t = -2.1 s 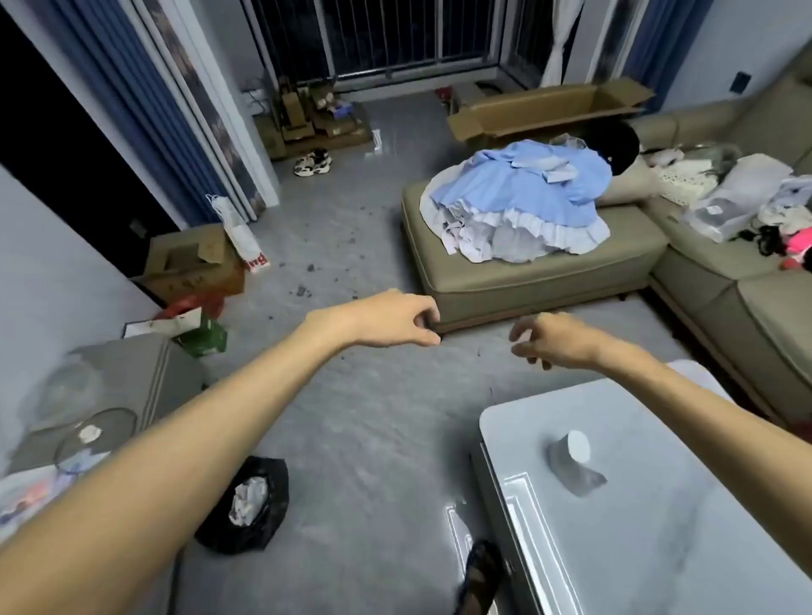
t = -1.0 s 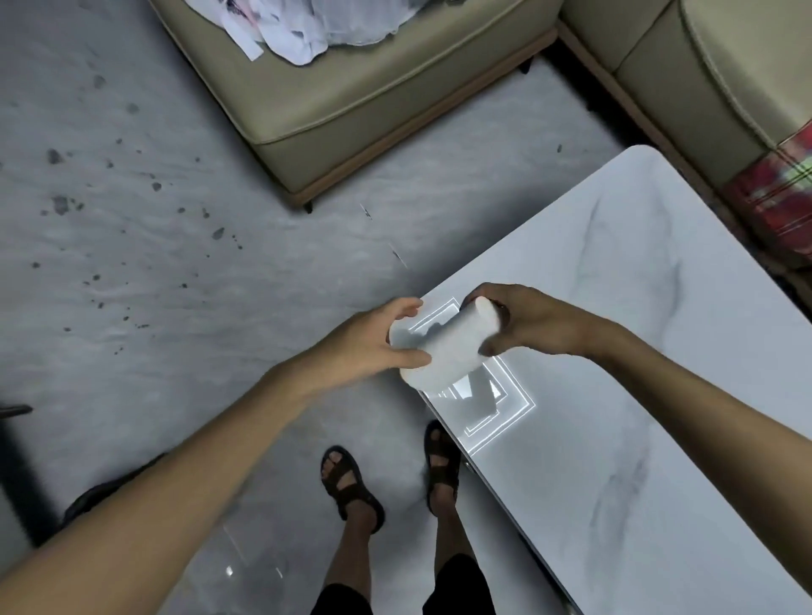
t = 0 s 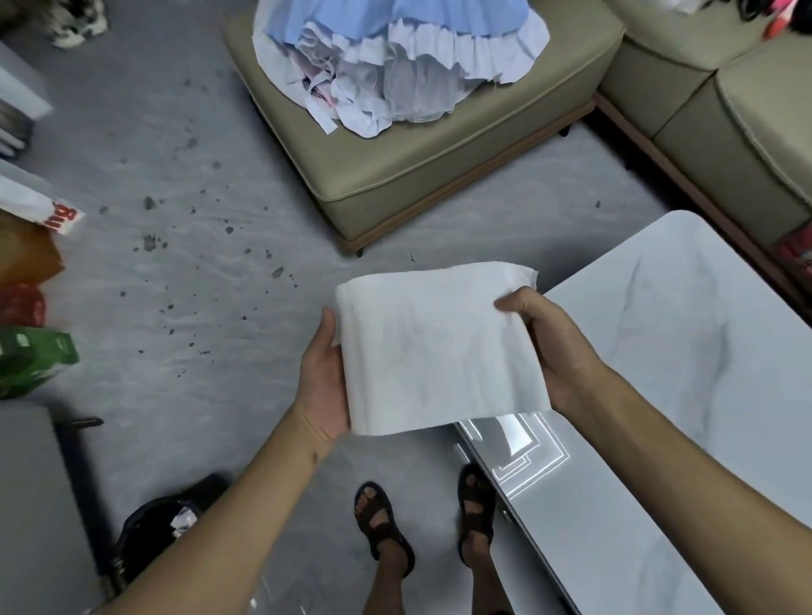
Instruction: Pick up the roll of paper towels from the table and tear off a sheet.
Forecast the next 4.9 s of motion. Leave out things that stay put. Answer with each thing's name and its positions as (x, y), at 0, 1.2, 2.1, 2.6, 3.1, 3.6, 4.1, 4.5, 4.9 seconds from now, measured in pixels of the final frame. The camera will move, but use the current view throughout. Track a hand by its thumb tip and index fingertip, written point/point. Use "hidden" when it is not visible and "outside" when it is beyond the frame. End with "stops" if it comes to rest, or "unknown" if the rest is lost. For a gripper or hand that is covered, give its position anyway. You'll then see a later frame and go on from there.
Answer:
white paper towel roll: (370, 355) (298, 368) (285, 352) (238, 335) (191, 333) (214, 339) (123, 346) (118, 369) (38, 314)
left hand: (339, 307)/(399, 311) (289, 321)/(348, 316) (241, 282)/(328, 288) (208, 283)/(285, 279) (179, 278)/(249, 280) (262, 299)/(318, 277) (219, 294)/(221, 262) (152, 314)/(243, 314) (116, 254)/(215, 266)
right hand: (491, 311)/(462, 307) (390, 322)/(392, 338) (429, 302)/(410, 293) (509, 254)/(463, 228) (526, 261)/(492, 259) (402, 373)/(401, 231) (362, 332)/(376, 361) (402, 337)/(407, 366) (417, 358)/(411, 371)

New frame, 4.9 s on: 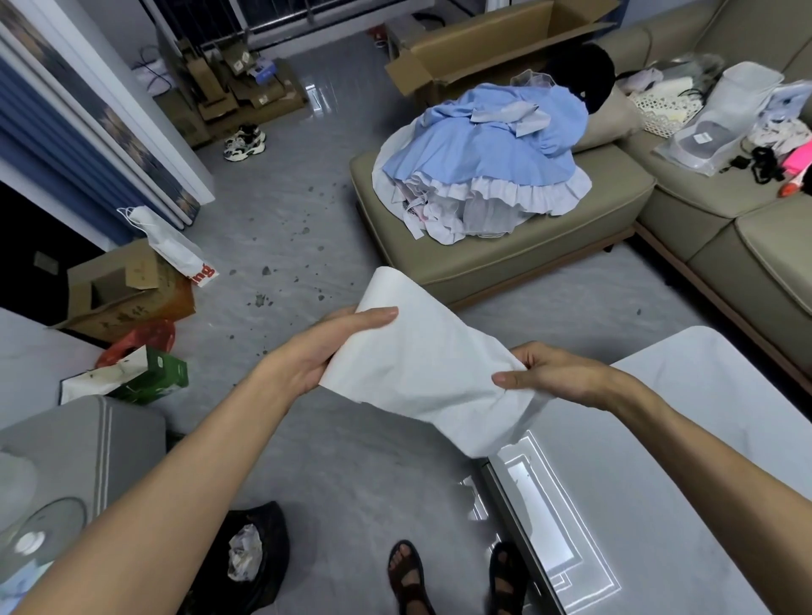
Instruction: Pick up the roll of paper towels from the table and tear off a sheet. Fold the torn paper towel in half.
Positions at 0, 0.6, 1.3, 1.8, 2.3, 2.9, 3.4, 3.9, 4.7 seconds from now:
white paper towel roll: (369, 334) (362, 324) (383, 290) (433, 294) (492, 323) (593, 434) (586, 460) (585, 460) hidden
white paper towel sheet: hidden hidden (465, 345) (535, 355) (615, 363) (713, 473) (679, 471) (617, 409) (74, 389)
left hand: (396, 317)/(406, 325) (377, 296)/(396, 307) (411, 269)/(390, 269) (449, 273)/(415, 275) (510, 322)/(502, 305) (599, 449)/(598, 421) (581, 478)/(578, 439) (577, 411)/(581, 400) outside
right hand: (490, 380)/(485, 388) (456, 346)/(451, 348) (452, 336)/(469, 359) (530, 355)/(558, 372) (630, 355)/(637, 361) (709, 470)/(716, 469) (680, 467)/(672, 466) (614, 344)/(590, 366) (74, 300)/(106, 246)

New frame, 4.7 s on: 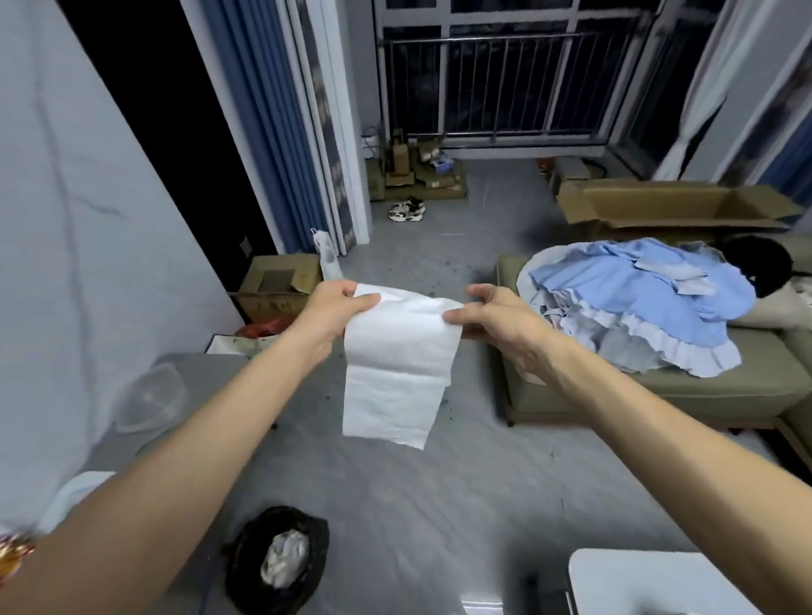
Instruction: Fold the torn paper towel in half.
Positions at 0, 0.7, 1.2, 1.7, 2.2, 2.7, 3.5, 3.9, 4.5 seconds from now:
white paper towel sheet: (398, 361) (407, 288) (405, 220) (375, 152) (392, 172) (405, 178) (393, 179) (392, 182) (410, 168)
left hand: (379, 295)/(368, 294) (371, 246)/(366, 236) (384, 195)/(384, 192) (365, 116)/(369, 121) (377, 155)/(381, 169) (388, 170)/(384, 159) (383, 162)/(380, 173) (379, 176)/(376, 177) (398, 166)/(399, 156)
right hand: (441, 312)/(454, 286) (415, 242)/(415, 232) (424, 201)/(426, 193) (403, 142)/(402, 136) (399, 163)/(396, 168) (417, 171)/(431, 164) (408, 171)/(412, 172) (400, 173)/(397, 174) (425, 158)/(421, 156)

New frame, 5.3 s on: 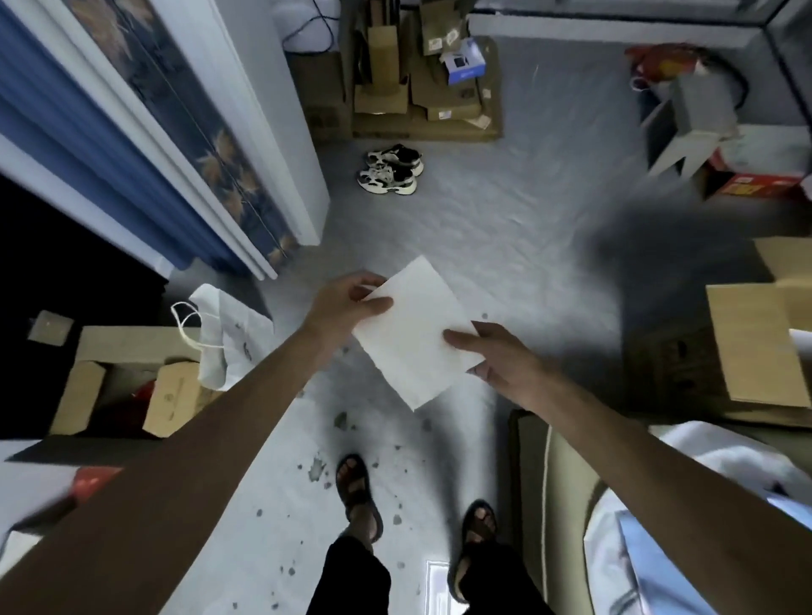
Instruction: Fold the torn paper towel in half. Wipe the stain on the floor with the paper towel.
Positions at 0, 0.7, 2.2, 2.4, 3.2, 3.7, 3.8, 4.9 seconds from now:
white paper towel sheet: (417, 332) (482, 343) (515, 311) (488, 311) (483, 322) (496, 318) (523, 316) (522, 308)
left hand: (389, 306)/(388, 291) (426, 336)/(420, 328) (442, 327)/(436, 322) (443, 327)/(437, 320) (443, 329)/(436, 321) (447, 326)/(440, 317) stops
right hand: (443, 339)/(435, 335) (494, 331)/(497, 330) (516, 315)/(523, 316) (494, 317)/(498, 307) (481, 321)/(488, 317) (504, 315)/(505, 313) (528, 313)/(531, 310) (520, 304)/(524, 302)

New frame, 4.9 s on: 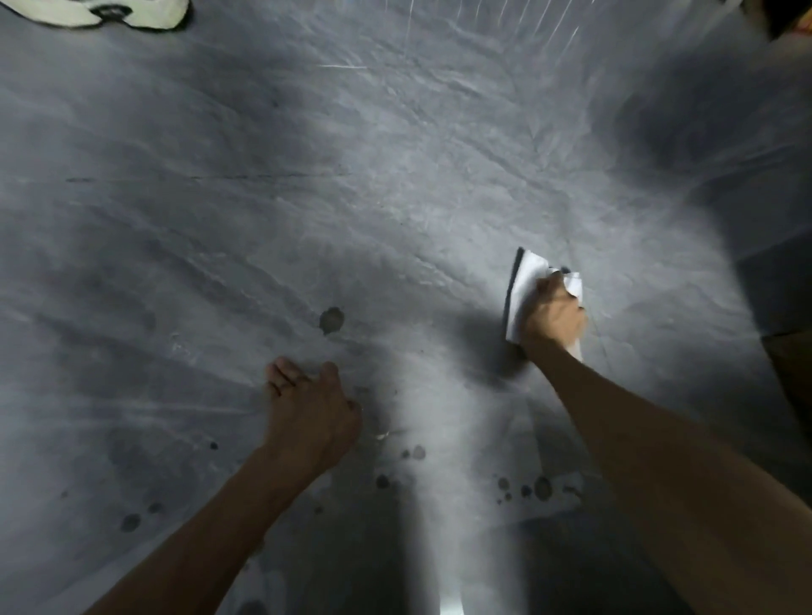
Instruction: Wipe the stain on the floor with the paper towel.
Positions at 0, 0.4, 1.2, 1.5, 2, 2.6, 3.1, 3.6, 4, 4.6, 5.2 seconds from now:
white paper towel sheet: (535, 294) (563, 304) (393, 282) (471, 349) (350, 418) (438, 299) (456, 279) (504, 294) (621, 448) (585, 440) (519, 481)
left hand: (343, 390)/(316, 361) (342, 401)/(318, 363) (319, 408)/(301, 364) (321, 408)/(298, 362) (315, 409)/(302, 386) (317, 406)/(303, 383) (327, 403)/(299, 363) (328, 406)/(309, 363) (328, 414)/(309, 366) (335, 412)/(311, 363) (339, 416)/(316, 364)
right hand: (529, 284)/(536, 276) (569, 298)/(574, 298) (373, 296)/(377, 283) (468, 352)/(463, 337) (382, 420)/(377, 402) (446, 308)/(447, 298) (446, 286)/(449, 272) (512, 334)/(502, 358) (620, 452)/(614, 461) (580, 440)/(574, 451) (532, 487)/(528, 498)

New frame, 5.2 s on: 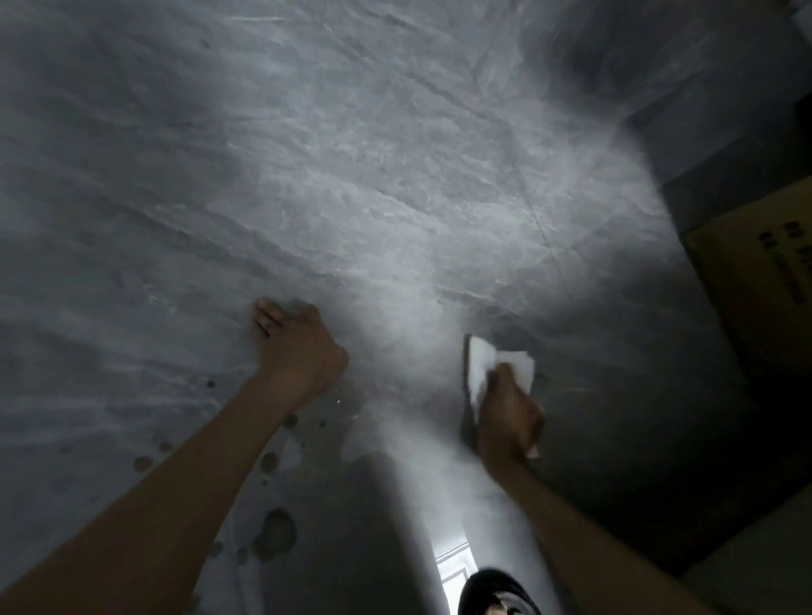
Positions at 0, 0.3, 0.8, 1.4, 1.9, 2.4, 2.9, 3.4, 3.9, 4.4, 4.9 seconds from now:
white paper towel sheet: (495, 374) (553, 346) (528, 350) (459, 358) (490, 357) (341, 313) (263, 379) (142, 475) outside outside outside
left hand: (328, 340)/(297, 298) (326, 339)/(294, 298) (320, 340)/(289, 297) (324, 342)/(294, 299) (311, 339)/(285, 311) (94, 396)/(88, 378) (89, 393)/(68, 356) outside outside outside outside
right hand: (506, 376)/(504, 387) (556, 352)/(555, 357) (504, 362)/(498, 364) (454, 368)/(450, 375) (492, 357)/(491, 360) (341, 302)/(337, 289) (269, 385)/(276, 368) (158, 450)/(173, 437) outside outside outside

